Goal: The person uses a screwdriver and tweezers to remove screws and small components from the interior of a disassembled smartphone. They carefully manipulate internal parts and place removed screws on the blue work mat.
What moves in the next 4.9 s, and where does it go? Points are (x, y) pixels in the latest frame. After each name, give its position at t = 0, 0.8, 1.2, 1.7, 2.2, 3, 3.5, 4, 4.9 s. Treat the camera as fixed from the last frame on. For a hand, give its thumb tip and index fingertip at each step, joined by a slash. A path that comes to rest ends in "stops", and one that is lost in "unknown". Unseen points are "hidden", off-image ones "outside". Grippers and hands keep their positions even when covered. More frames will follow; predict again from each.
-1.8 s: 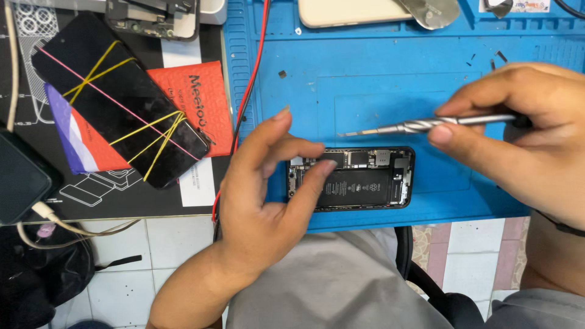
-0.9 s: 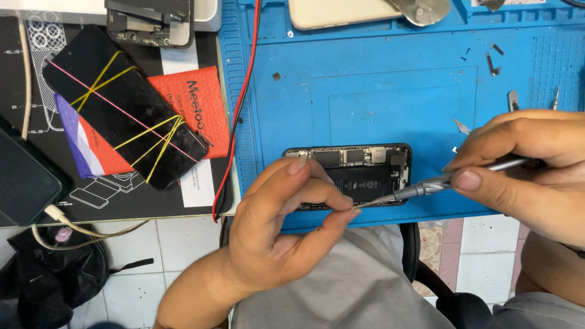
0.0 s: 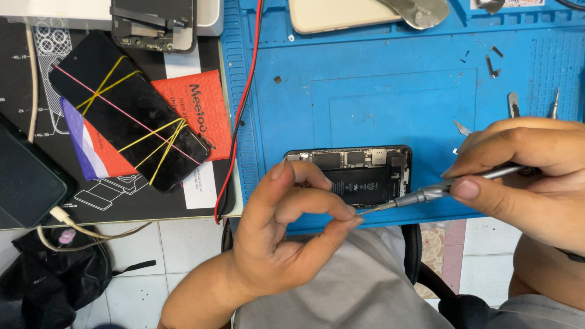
silver precision screwdriver: (439, 190) (497, 197) (467, 189) (462, 189) (452, 188) (432, 182) (430, 184) (418, 179) (470, 187)
left hand: (350, 221)/(289, 152) (370, 226)/(354, 158) (388, 249)/(405, 187) (386, 240)/(405, 185) (384, 235)/(405, 185) (382, 233)/(406, 184) (382, 234)/(406, 185) (384, 237)/(407, 187) (387, 212)/(395, 183)
right hand: (458, 187)/(458, 173) (482, 211)/(501, 183) (476, 211)/(481, 188) (464, 208)/(472, 187) (457, 204)/(477, 193) (452, 208)/(463, 184) (439, 210)/(469, 196) (451, 200)/(467, 185) (476, 216)/(476, 187)

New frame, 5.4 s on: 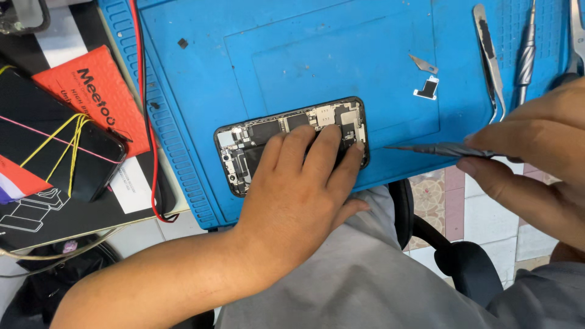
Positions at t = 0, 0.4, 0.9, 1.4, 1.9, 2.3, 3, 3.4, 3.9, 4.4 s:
silver precision screwdriver: (462, 151) (449, 154) (426, 146) (398, 148) (420, 157) (448, 163) (429, 174) (416, 171) (413, 175) (374, 174)
left hand: (360, 209)/(359, 144) (354, 208)/(358, 142) (355, 211)/(347, 153) (352, 210)/(348, 153) (349, 192)/(342, 152) (356, 187)/(359, 160) (330, 190)/(326, 178) (339, 225)/(332, 217) (339, 228)/(329, 222) (339, 229)/(333, 219)
right hand: (464, 175)/(469, 141) (458, 178)/(461, 148) (442, 171)/(442, 144) (416, 181)/(428, 154) (446, 184)/(433, 165) (467, 206)/(472, 188) (449, 194)/(445, 176) (434, 190)/(433, 172) (434, 197)/(433, 179) (408, 233)/(394, 194)

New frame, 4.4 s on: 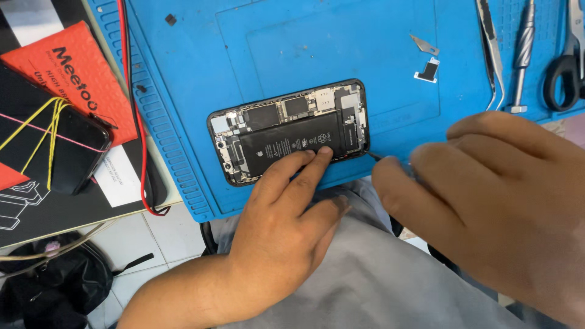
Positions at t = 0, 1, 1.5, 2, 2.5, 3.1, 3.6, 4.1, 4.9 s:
silver precision screwdriver: (377, 157) (393, 161) (409, 161) (484, 145) (433, 152) (420, 159) (416, 161) (397, 165) (377, 156)
left hand: (340, 215)/(334, 205) (334, 218)/(332, 208) (339, 214)/(327, 210) (341, 220)/(323, 217) (344, 219)/(326, 217) (346, 217)/(330, 213) stops
right hand: (412, 216)/(399, 176) (420, 203)/(416, 162) (447, 212)/(416, 180) (492, 172)/(503, 149) (454, 170)/(462, 145) (442, 176)/(443, 160) (439, 183)/(444, 168) (429, 204)/(418, 171) (423, 206)/(397, 164)

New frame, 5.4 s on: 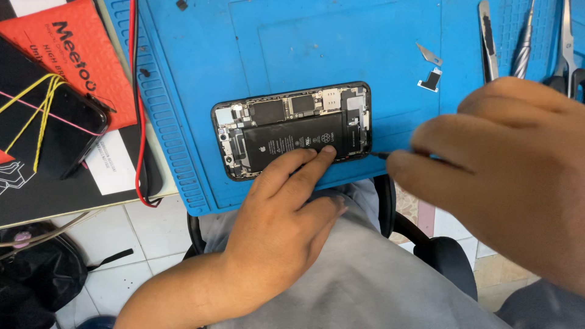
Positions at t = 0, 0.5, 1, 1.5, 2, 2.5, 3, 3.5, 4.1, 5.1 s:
silver precision screwdriver: (382, 155) (411, 150) (472, 153) (495, 135) (484, 91) (452, 105) (322, 170) (271, 178) (307, 223) (323, 198)
curved metal tweezers: (489, 51) (489, 51) (489, 51) (489, 51) (489, 51) (489, 51) (489, 51) (489, 51) (489, 51) (507, 77)
left hand: (342, 212)/(331, 206) (343, 213)/(332, 206) (304, 104)/(303, 90) (282, 51)/(275, 45) (285, 31)/(264, 21) (224, 26)/outside (340, 194)/(330, 168) (272, 198)/(277, 163) (328, 234)/(330, 206) (330, 210)/(328, 192)
right hand: (424, 203)/(397, 165) (440, 171)/(430, 154) (484, 190)/(485, 170) (508, 144)/(526, 138) (522, 125)/(517, 116) (486, 134)/(486, 118) (338, 223)/(330, 177) unknown

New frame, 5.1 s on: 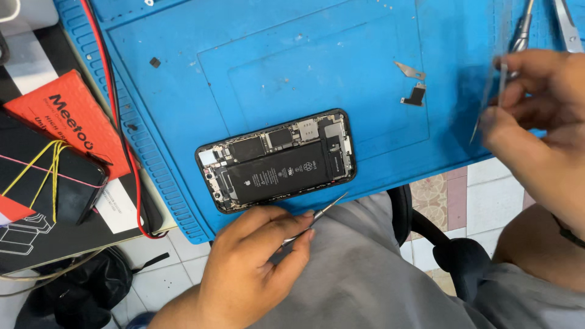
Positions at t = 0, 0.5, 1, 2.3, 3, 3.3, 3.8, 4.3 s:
silver precision screwdriver: (303, 227) (306, 227) (308, 224) (308, 216) (296, 220) (298, 224) (303, 245) (249, 254)
curved metal tweezers: (498, 82) (437, 198) (416, 215) (423, 189) (419, 196) (423, 190) (417, 215) (420, 201)
left hand: (312, 238)/(307, 221) (316, 235)/(313, 218) (316, 236)/(313, 216) (308, 235)/(309, 216) (296, 242)/(297, 226) (297, 248)/(301, 231) (296, 264)/(278, 258) (237, 274)/(159, 255)
right hand: (480, 112)/(496, 66) (378, 185)/(392, 171) (370, 192)/(380, 180) (372, 187)/(376, 168) (365, 189)/(372, 178) (368, 186)/(373, 168) (365, 188)/(375, 183) (365, 186)/(376, 184)

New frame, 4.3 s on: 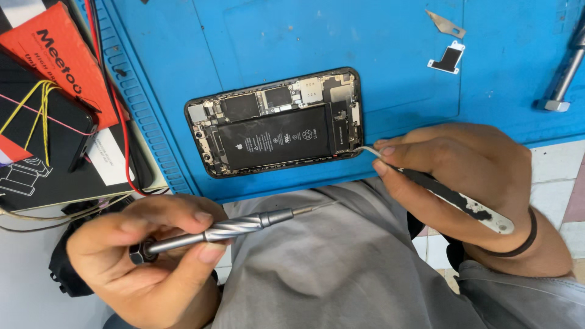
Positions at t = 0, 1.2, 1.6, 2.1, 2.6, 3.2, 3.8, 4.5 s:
silver precision screwdriver: (233, 228) (309, 215) (331, 271) (387, 239) (442, 246) (577, 211) outside outside
curved metal tweezers: (439, 190) (435, 198) (496, 211) (345, 189) (340, 219) (357, 120) (379, 94) (387, 112)
left hand: (219, 247)/(130, 217) (316, 234)/(305, 215) (345, 254)/(347, 222) (381, 260)/(390, 232) (367, 238)/(386, 198) (369, 152)/(377, 118) (374, 136)/(392, 88) (381, 153)/(402, 116)
right hand: (376, 167)/(388, 166) (375, 168)/(391, 161) (403, 196)/(417, 173) (350, 239)/(342, 181) (405, 243)/(376, 195) outside/(537, 200) outside/(547, 204) outside/(560, 214)

